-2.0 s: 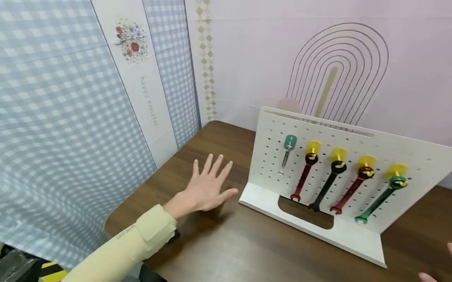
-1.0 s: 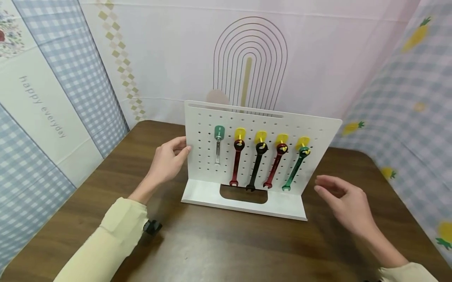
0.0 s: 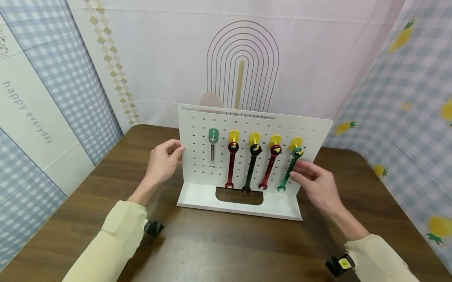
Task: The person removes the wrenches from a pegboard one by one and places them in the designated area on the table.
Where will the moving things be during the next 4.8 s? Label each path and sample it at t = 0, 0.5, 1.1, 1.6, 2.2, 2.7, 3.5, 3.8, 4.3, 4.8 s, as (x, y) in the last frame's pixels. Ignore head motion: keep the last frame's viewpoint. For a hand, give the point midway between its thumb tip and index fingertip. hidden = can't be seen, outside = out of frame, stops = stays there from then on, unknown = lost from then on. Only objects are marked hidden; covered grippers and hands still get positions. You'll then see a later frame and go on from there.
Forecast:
green combination wrench: (290, 169) (290, 173) (290, 180) (295, 183) (298, 183) (305, 182) (321, 188) (323, 190) (329, 193) (336, 196)
right hand: (293, 168) (292, 169) (294, 172) (295, 174) (298, 172) (306, 172) (320, 177) (323, 178) (329, 180) (336, 182)

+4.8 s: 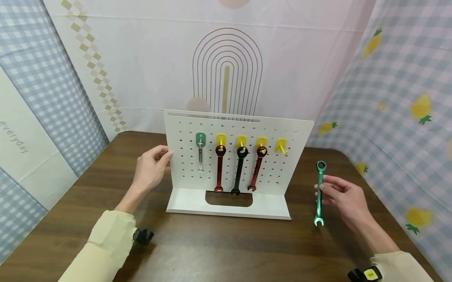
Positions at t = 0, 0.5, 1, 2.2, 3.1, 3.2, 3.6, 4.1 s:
green combination wrench: (320, 193) (328, 197) (336, 198) (348, 202) (356, 204) stops
right hand: (320, 180) (327, 184) (334, 186) (344, 190) (355, 193) (357, 193) (359, 194) (356, 196)

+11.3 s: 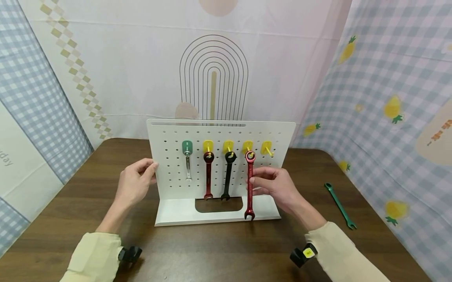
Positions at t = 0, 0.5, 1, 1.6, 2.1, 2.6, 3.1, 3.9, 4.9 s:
red combination wrench: (250, 185) (252, 185) (255, 188) (264, 193) (270, 196) (276, 198) (282, 201) (295, 205) (307, 208)
right hand: (250, 178) (252, 177) (256, 179) (264, 184) (270, 186) (276, 187) (283, 189) (294, 191) (305, 193)

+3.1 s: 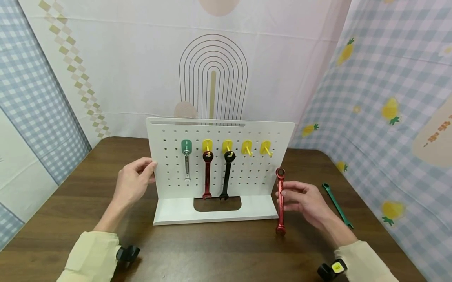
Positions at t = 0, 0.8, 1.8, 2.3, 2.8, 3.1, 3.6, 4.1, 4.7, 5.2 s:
red combination wrench: (280, 201) (293, 205) (305, 208) (308, 208) (313, 210) (315, 210) (317, 210) (319, 211) (323, 212) (327, 212)
right hand: (281, 189) (292, 191) (303, 192) (307, 193) (310, 194) (312, 194) (314, 195) (316, 196) (318, 197) (320, 198)

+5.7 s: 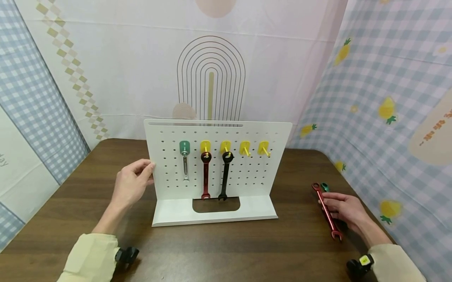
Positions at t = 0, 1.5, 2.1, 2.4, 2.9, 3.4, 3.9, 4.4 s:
right hand: (320, 198) (322, 196) (323, 196) (325, 196) (332, 193) (326, 192) (307, 191) (292, 192)

